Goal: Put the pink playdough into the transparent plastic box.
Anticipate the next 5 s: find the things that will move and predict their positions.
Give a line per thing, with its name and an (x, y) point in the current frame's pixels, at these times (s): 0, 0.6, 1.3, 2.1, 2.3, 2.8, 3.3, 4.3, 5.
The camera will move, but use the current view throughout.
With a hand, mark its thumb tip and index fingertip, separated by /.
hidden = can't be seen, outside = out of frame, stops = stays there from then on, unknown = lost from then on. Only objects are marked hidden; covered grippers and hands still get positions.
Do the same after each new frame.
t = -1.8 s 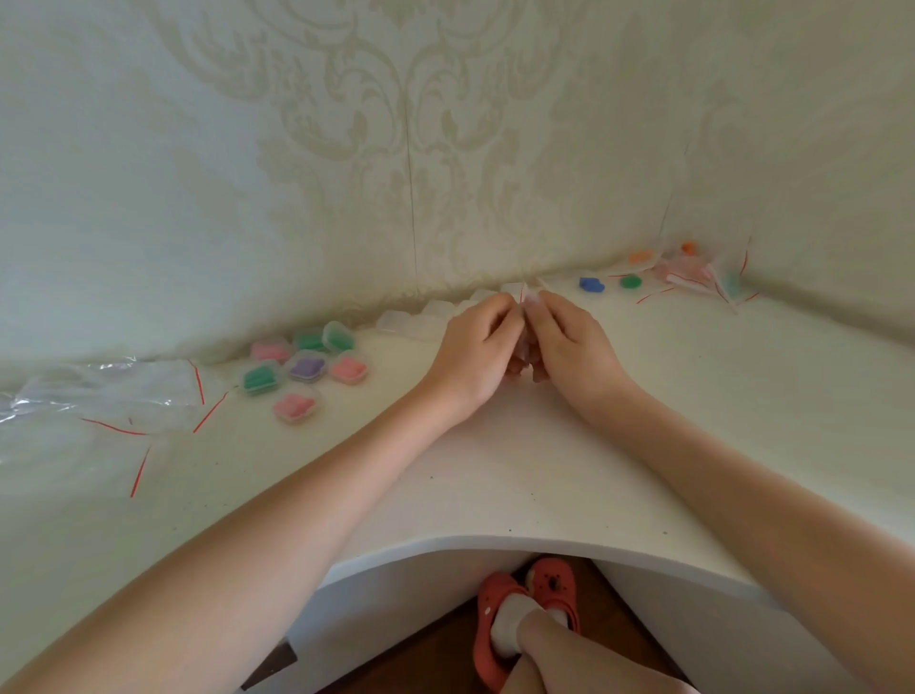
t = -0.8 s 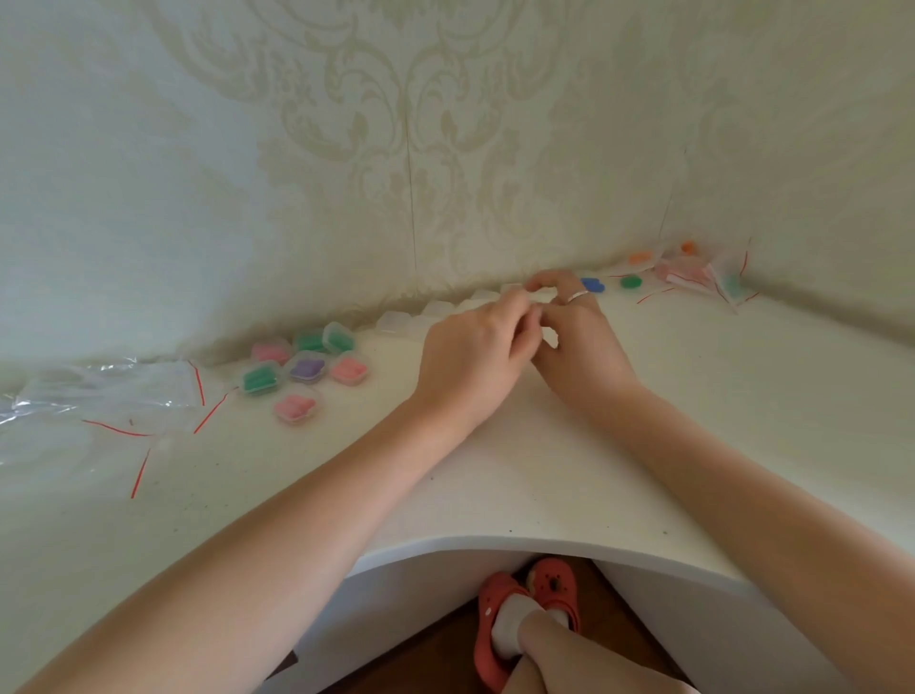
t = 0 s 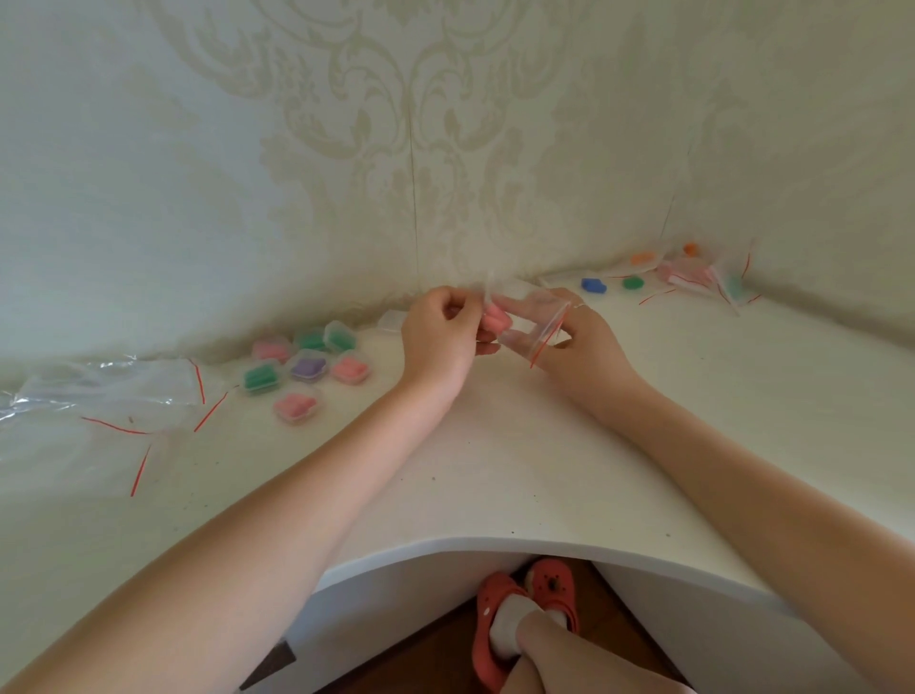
clear zip bag with red seal: (522, 318) (512, 321) (472, 322) (197, 355) (116, 393) (210, 381) (226, 356) stops
pink playdough: (495, 318) (491, 328) (477, 335) (518, 342) hidden hidden hidden hidden hidden
small transparent plastic box: hidden hidden hidden hidden hidden hidden hidden (540, 323) (544, 291)
left hand: (474, 293)/(487, 315) (458, 282)/(461, 299) (405, 284)/(411, 295) (95, 277)/(128, 254) outside/(0, 401) (217, 399)/(175, 386) (155, 355)/(144, 290) (521, 325)/(534, 304) (541, 269)/(549, 286)
right hand: (496, 328)/(492, 292) (487, 331)/(482, 328) (467, 330)/(474, 334) (518, 337)/(502, 316) (521, 350)/(490, 364) (441, 331)/(408, 357) (449, 338)/(414, 336) (546, 322)/(561, 305) (550, 289)/(539, 270)

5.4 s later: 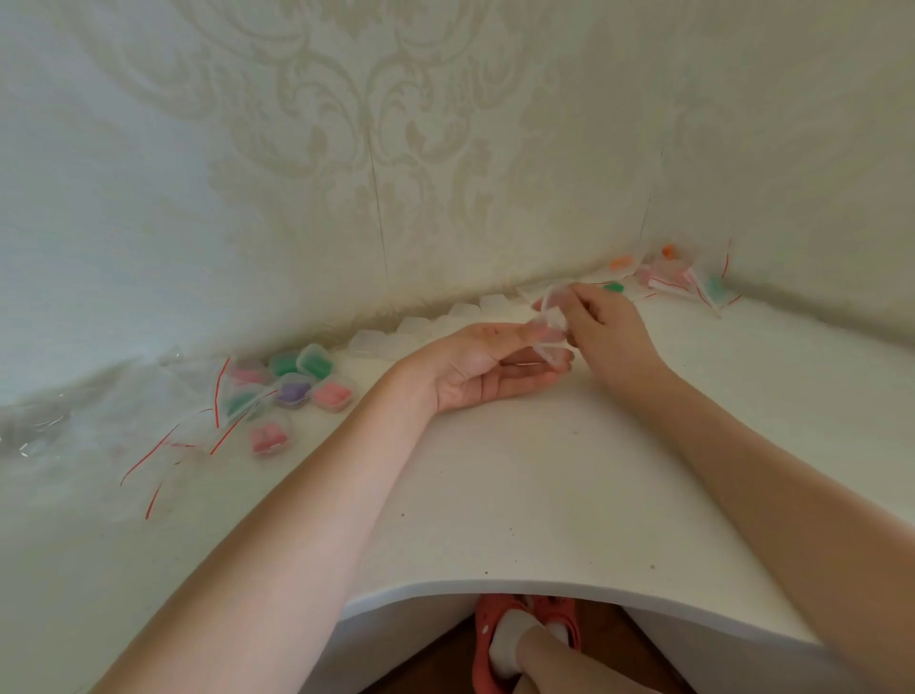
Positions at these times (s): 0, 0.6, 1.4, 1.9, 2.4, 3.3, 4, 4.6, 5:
pink playdough: hidden (547, 314) (535, 324) (527, 323) (525, 324) (530, 334) hidden hidden (363, 375)
small transparent plastic box: (552, 332) (526, 323) (528, 330) (527, 328) (525, 326) (530, 332) hidden hidden (364, 374)
left hand: (554, 326)/(564, 342) (521, 312)/(536, 324) (528, 328)/(536, 328) (523, 331)/(531, 330) (530, 334)/(539, 327) (533, 334)/(544, 329) (402, 287)/(411, 286) (381, 366)/(370, 332) (470, 317)/(476, 323)
right hand: (562, 293)/(540, 313) (537, 313)/(534, 303) (519, 331)/(510, 308) (537, 302)/(531, 292) (530, 319)/(542, 325) (531, 315)/(539, 293) (553, 296)/(543, 297) (567, 319)/(553, 317) (604, 318)/(588, 300)

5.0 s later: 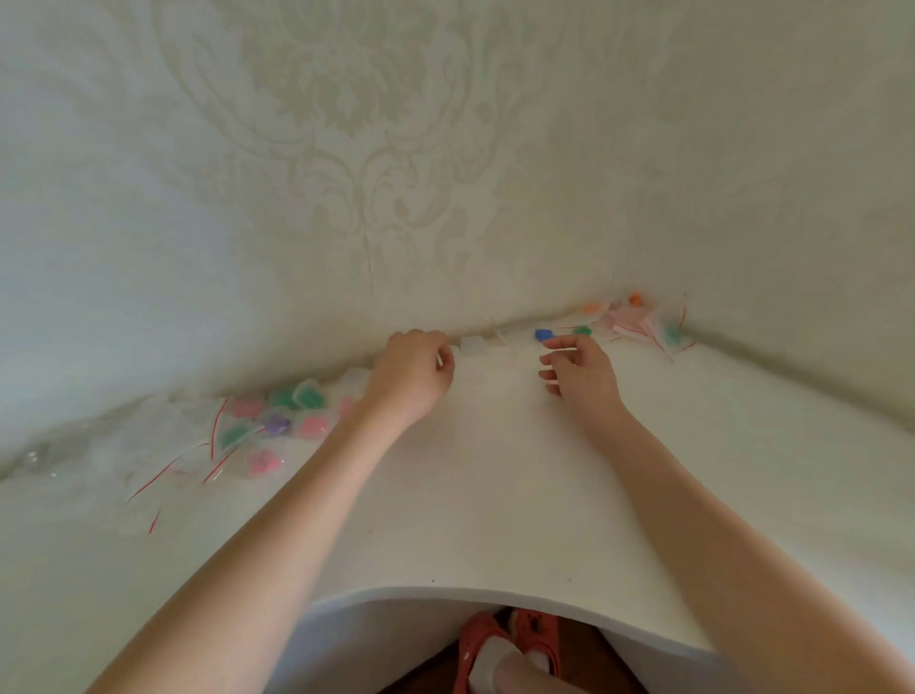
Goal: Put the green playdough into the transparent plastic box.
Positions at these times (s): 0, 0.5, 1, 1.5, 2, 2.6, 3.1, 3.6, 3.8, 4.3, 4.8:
clear zip bag with red seal: (669, 333) (669, 321) (545, 338) (544, 339) (528, 359) (528, 358) (526, 361) (528, 376) (529, 381) (550, 354) (538, 355)
green playdough: (673, 335) (674, 321) (528, 353) hidden hidden hidden hidden hidden hidden (514, 353) (512, 349)
left hand: (443, 360)/(449, 364) (603, 386)/(609, 378) (537, 313)/(541, 334) (533, 335)/(516, 338) (529, 341)/(532, 357) (518, 350)/(518, 377) (518, 355)/(511, 366) (498, 367)/(498, 366) (499, 368)/(496, 369) (545, 349)/(537, 365) (503, 346)/(497, 345)
right hand: (561, 362)/(548, 346) (657, 339)/(650, 339) (566, 314)/(562, 316) (551, 338)/(565, 352) (520, 363)/(541, 373) (533, 353)/(540, 364) (531, 358)/(536, 360) (545, 368)/(540, 335) (551, 363)/(538, 346) (539, 370)/(535, 344) (526, 355)/(513, 328)

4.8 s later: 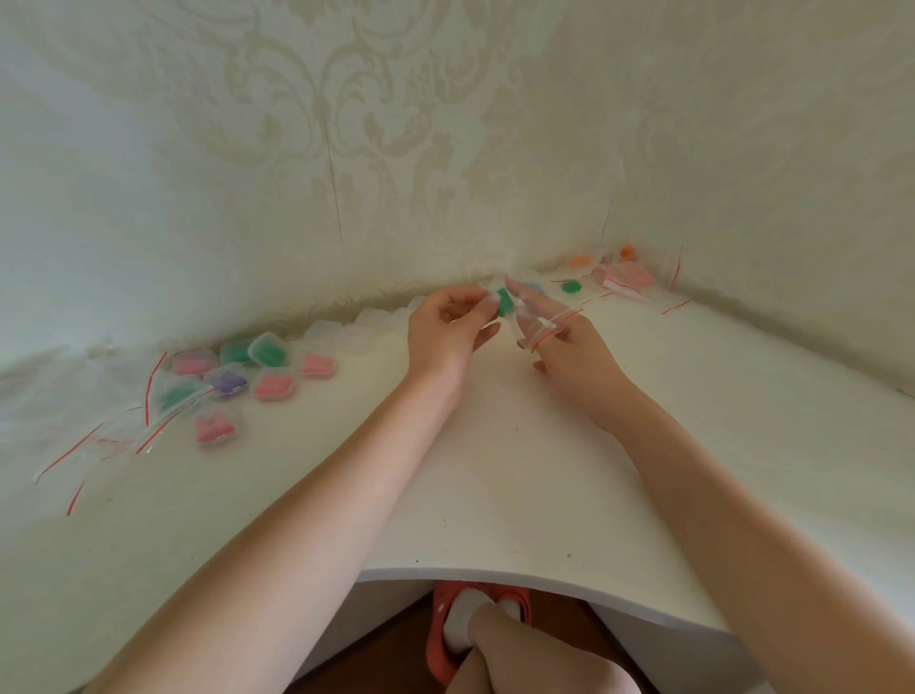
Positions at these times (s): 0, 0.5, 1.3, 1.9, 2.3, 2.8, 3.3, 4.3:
clear zip bag with red seal: (532, 309) (537, 311) (529, 321) (530, 323) (501, 315) (472, 326) (427, 318) (66, 400)
green playdough: (503, 302) (513, 311) (510, 318) (525, 318) (538, 310) (506, 341) hidden hidden
left hand: (493, 298)/(486, 297) (503, 309)/(501, 309) (497, 327)/(474, 304) (495, 317)/(497, 316) (449, 300)/(454, 304) (421, 311)/(429, 294) (369, 317)/(394, 296) (42, 352)/(75, 338)
right hand: (520, 309)/(504, 278) (512, 311)/(520, 307) (511, 316)/(499, 304) (513, 322)/(515, 313) (529, 317)/(523, 314) (505, 352)/(500, 348) (531, 347)/(514, 359) (362, 351)/(329, 380)

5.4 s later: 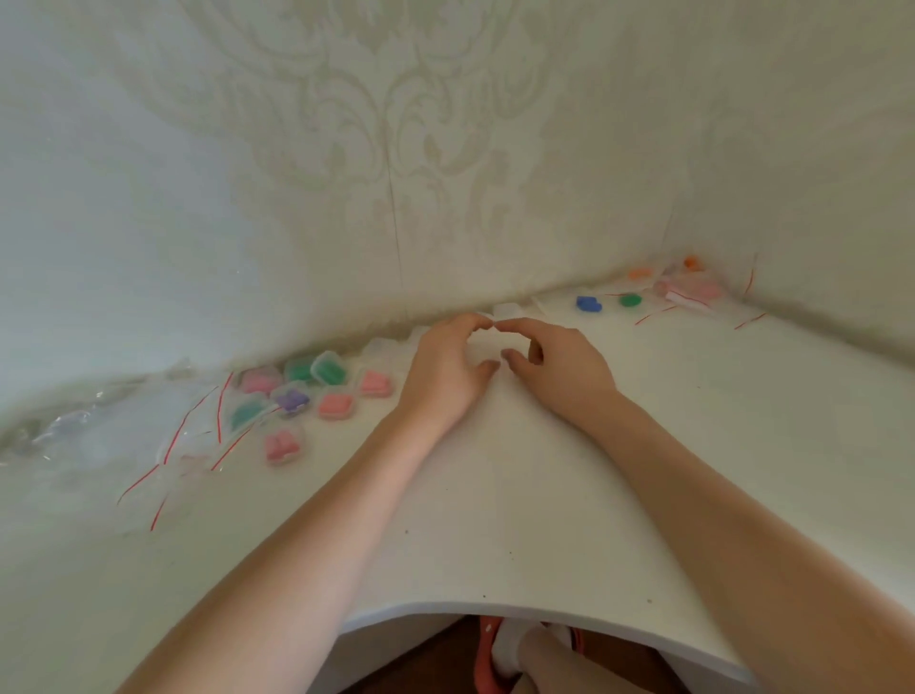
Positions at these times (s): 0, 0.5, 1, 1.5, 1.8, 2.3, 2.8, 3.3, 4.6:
green playdough: hidden hidden (555, 348) (553, 340) (531, 314) (507, 328) (502, 330) (485, 336) (489, 336)
small transparent plastic box: (490, 348) (488, 336) (513, 328) (484, 331) (477, 330) (495, 334) (502, 335) (489, 336) (489, 334)
left hand: (489, 357)/(488, 320) (502, 345)/(489, 313) (524, 345)/(501, 316) (502, 340)/(478, 308) (495, 339)/(468, 308) (520, 347)/(495, 317) (499, 326)/(498, 319) (482, 323)/(486, 321) (489, 341)/(490, 320)
right hand: (506, 344)/(496, 317) (491, 324)/(485, 337) (550, 306)/(522, 329) (555, 334)/(531, 315) (526, 317)/(528, 303) (503, 338)/(507, 326) (502, 324)/(492, 308) (510, 334)/(490, 329) (542, 338)/(518, 291)

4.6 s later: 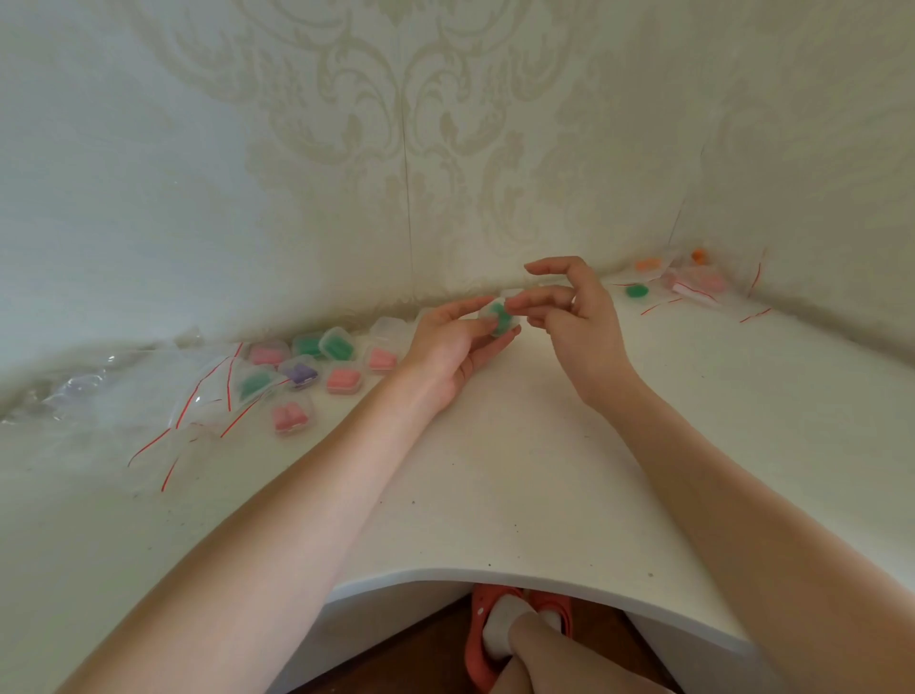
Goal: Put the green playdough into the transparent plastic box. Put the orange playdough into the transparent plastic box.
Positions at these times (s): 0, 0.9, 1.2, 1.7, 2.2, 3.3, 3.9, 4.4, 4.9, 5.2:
green playdough: (497, 318) hidden hidden (347, 336) stops
small transparent plastic box: (497, 316) hidden hidden (347, 336) stops
clear zip bag with orange playdough: (705, 283) (705, 283) (705, 283) (705, 283) (704, 272) (562, 291) (536, 310) (518, 306) (526, 306) (544, 292)
left hand: (497, 322)/(499, 303) (326, 319)/(346, 318) (338, 302)/(359, 282) (644, 319)/(659, 304) (638, 311)/(656, 296) (557, 292)/(537, 272) (507, 304)/(484, 286) (464, 284)/(481, 300) (470, 272)/(477, 300) (495, 267)/(479, 269)
right hand: (551, 321)/(529, 274) (560, 332)/(524, 308) (555, 329)/(523, 313) (710, 305)/(717, 256) (736, 279)/(719, 269) (593, 279)/(576, 283) (569, 300)/(564, 311) (561, 293)/(576, 316) (557, 301)/(561, 314) (557, 289)/(585, 305)

